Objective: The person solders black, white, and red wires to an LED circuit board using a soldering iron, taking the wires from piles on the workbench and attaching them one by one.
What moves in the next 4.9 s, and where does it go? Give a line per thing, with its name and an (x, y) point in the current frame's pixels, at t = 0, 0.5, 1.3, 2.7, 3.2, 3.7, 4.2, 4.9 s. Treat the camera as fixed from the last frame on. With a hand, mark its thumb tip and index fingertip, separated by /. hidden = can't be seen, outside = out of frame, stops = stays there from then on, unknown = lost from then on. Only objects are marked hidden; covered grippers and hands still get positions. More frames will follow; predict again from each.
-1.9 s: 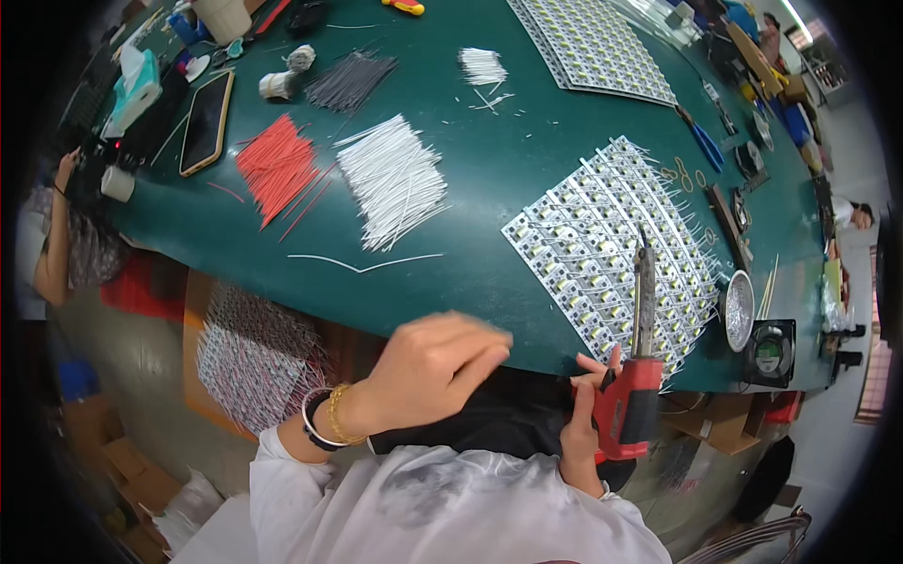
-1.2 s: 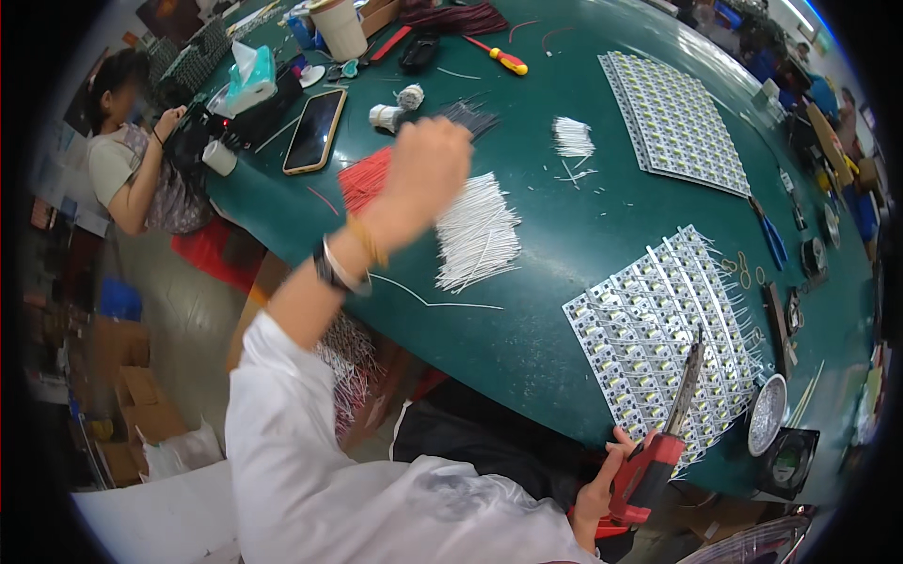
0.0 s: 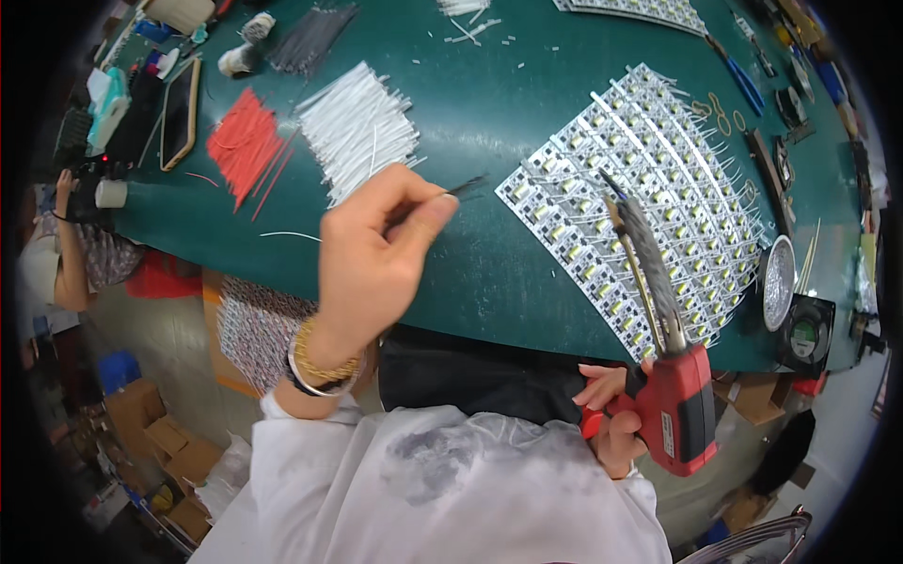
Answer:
red soldering gun: (677, 360) (660, 350) (649, 351) (665, 372) (674, 384) (657, 391) stops
small bunch of black wires: (449, 195) (487, 214) (492, 212) (502, 237) (512, 257) (518, 259) (518, 258) (507, 258)
left hand: (439, 205)/(431, 208) (486, 219)/(474, 231) (493, 218)/(478, 231) (499, 241)/(488, 253) (504, 262)/(496, 260) (513, 266)/(505, 277) (516, 266)/(505, 278) (512, 262)/(501, 267)
right hand: (620, 434)/(644, 341) (628, 463)/(614, 367) (640, 448)/(624, 381) (625, 443)/(613, 431) (651, 469)/(640, 390) (613, 447)/(609, 449) (641, 476)/(628, 401) (624, 483)/(618, 398)

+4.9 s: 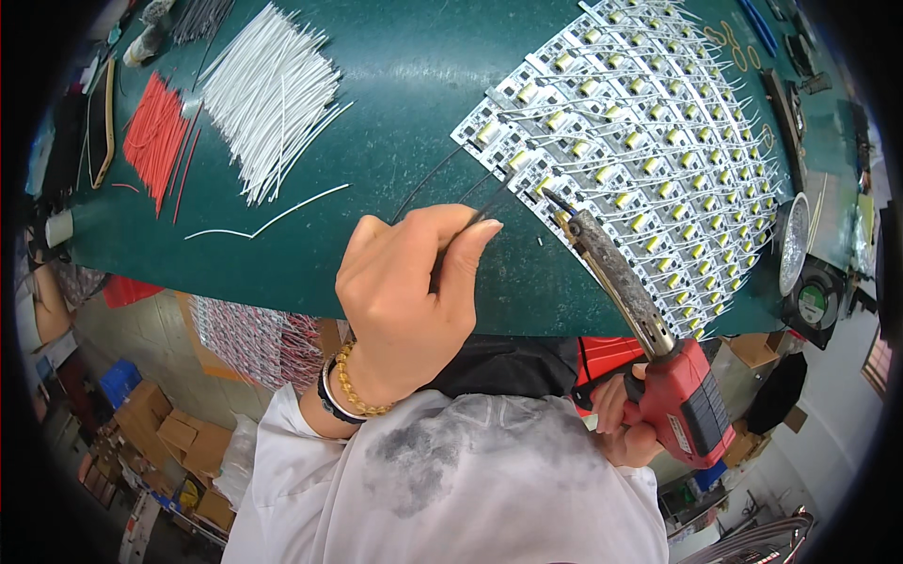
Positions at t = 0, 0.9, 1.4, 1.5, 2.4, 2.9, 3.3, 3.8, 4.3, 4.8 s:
red soldering gun: (669, 360) (655, 353) (668, 364) (661, 354) (653, 368) (668, 374) (688, 390) (656, 391) (656, 389) (649, 384)
small bunch of black wires: (477, 219) (488, 215) (492, 208) (488, 212) (514, 236) (515, 232) (545, 277) (541, 254) (542, 249) (543, 245)
left hand: (484, 223)/(469, 233) (485, 220)/(471, 241) (491, 216)/(476, 234) (486, 218)/(472, 238) (508, 244)/(496, 261) (504, 236)/(496, 258) (527, 275)/(525, 278) (533, 260)/(525, 276) (536, 256)/(525, 273) unknown
right hand: (628, 469)/(622, 371) (627, 415)/(606, 421) (646, 405)/(626, 417) (617, 417)/(606, 420) (611, 426)/(617, 431) (618, 441)/(615, 413) (654, 479)/(647, 387) (631, 478)/(627, 417) (598, 449)/(608, 424) (596, 434)/(603, 427)

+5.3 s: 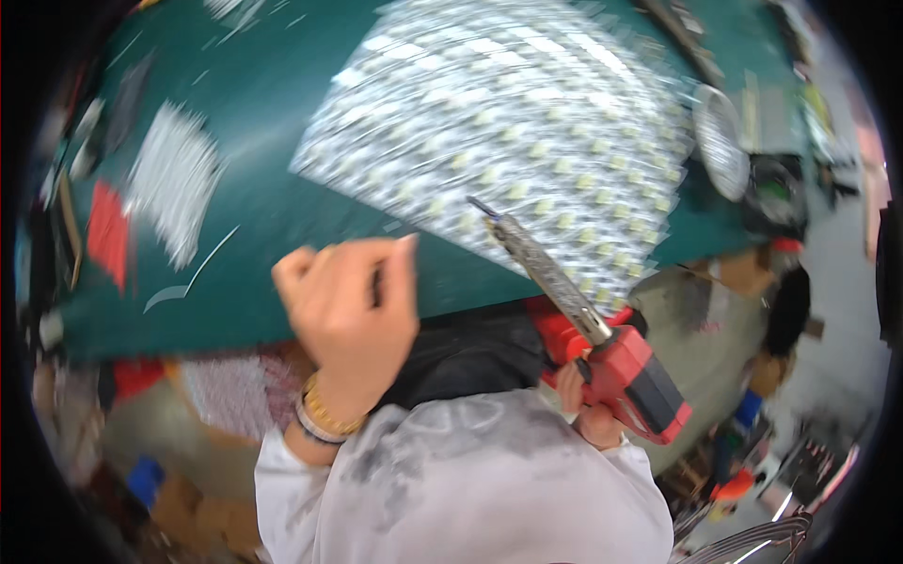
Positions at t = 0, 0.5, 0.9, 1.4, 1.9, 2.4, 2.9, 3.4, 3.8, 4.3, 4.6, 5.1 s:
red soldering gun: (610, 345) (763, 276) (643, 361) (618, 364) (636, 370) (628, 369) (630, 371) (630, 371) (658, 385) (632, 380) stops
small bunch of black wires: (409, 237) (293, 284) (435, 269) (435, 271) (373, 309) (464, 281) (463, 277) (463, 277) (391, 326) (486, 289) stops
left hand: (396, 241)/(389, 261) (297, 288)/(293, 296) (430, 274)/(423, 299) (423, 276)/(419, 298) (382, 313)/(371, 327) (456, 289)/(447, 308) (455, 288)/(447, 308) (455, 283)/(448, 306) (400, 331)/(387, 337) (479, 296)/(473, 312) stops
right hand: (611, 426)/(581, 369) (724, 330)/(721, 286) (612, 433)/(602, 413) (599, 471)/(582, 434) (621, 464)/(594, 378) (604, 444)/(598, 425) (592, 439)/(600, 434) (592, 436)/(602, 432) (603, 450)/(596, 416) (623, 458)/(604, 399) (596, 431)/(602, 411) (602, 450)/(595, 430)

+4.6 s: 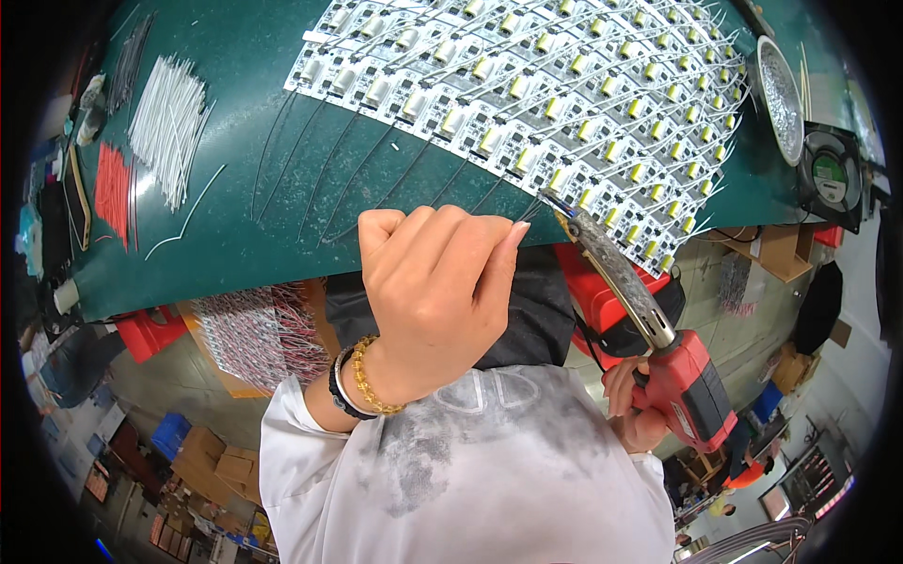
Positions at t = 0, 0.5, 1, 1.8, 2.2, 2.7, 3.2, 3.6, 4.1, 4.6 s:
red soldering gun: (669, 350) (676, 351) (699, 352) (673, 361) (684, 359) (688, 374) (673, 365) (678, 364) (682, 367) (699, 383)
small bunch of black wires: (521, 220) (519, 216) (533, 276) (548, 224) (546, 226) (569, 230) (575, 230) (572, 227) (572, 228) (600, 266)
left hand: (508, 226)/(499, 244) (511, 224)/(500, 244) (498, 270)/(485, 289) (537, 227)/(527, 254) (531, 234)/(519, 258) (561, 231)/(551, 258) (564, 231)/(554, 259) (567, 230)/(555, 257) (567, 232)/(555, 256) (578, 268)/(574, 280)
right hand: (624, 409)/(634, 386) (629, 432)/(625, 408) (670, 442)/(650, 342) (634, 416)/(628, 411) (655, 439)/(644, 346) (668, 452)/(662, 362) (642, 441)/(643, 386) (649, 445)/(645, 356) (656, 447)/(649, 350) (670, 459)/(671, 370)

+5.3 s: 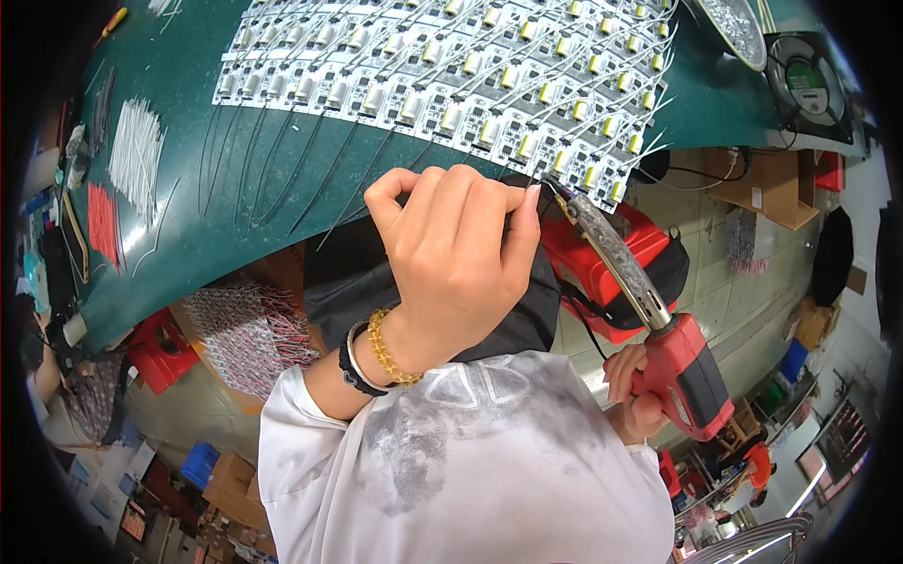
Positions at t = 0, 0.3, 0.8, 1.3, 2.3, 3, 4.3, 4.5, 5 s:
red soldering gun: (665, 331) (680, 335) (682, 333) (697, 343) (677, 334) (715, 322) (778, 216) (771, 215) (759, 227)
small bunch of black wires: (531, 185) (531, 184) (529, 182) (560, 209) (569, 203) (560, 186) hidden hidden hidden
left hand: (516, 191)/(511, 212) (517, 189)/(511, 211) (517, 188)/(510, 212) (538, 220)/(537, 220) (546, 215)/(545, 218) (538, 208)/(535, 211) (118, 147)/(115, 141) (118, 145)/(116, 133) (111, 157)/(116, 143)
right hand: (647, 414)/(632, 375) (648, 443)/(636, 340) (656, 430)/(642, 327) (673, 433)/(664, 332) (658, 421)/(645, 333) (681, 407)/(672, 311) (746, 287)/(750, 273) (734, 286)/(739, 272) (728, 295)/(722, 285)

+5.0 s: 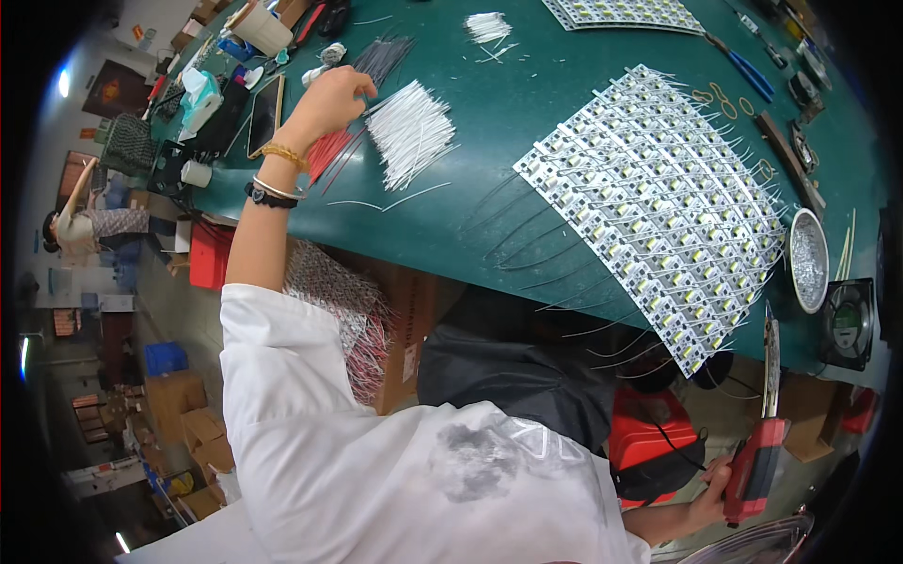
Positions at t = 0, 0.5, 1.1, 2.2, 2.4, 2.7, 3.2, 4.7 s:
red soldering gun: (769, 424) (769, 414) (743, 456) (706, 470) (723, 452) (735, 441) (721, 445) (684, 500)
single black wire: (374, 104) (369, 110) (587, 291) (648, 347) (657, 449) (639, 480) (641, 451) (661, 381)
left hand: (357, 101)/(366, 95) (360, 115)/(367, 107) (577, 285)/(576, 279) (652, 339)/(648, 335) (640, 444)/(652, 435) (618, 483)/(635, 474) (624, 443)/(639, 434) (645, 381)/(645, 384)
right hand: (728, 467)/(726, 464) (728, 455)/(739, 437) (702, 518)/(716, 455) (669, 482)/(663, 463) (670, 482)/(693, 447) (661, 456)/(695, 428) (650, 452)/(665, 445) (650, 552)/(659, 489)

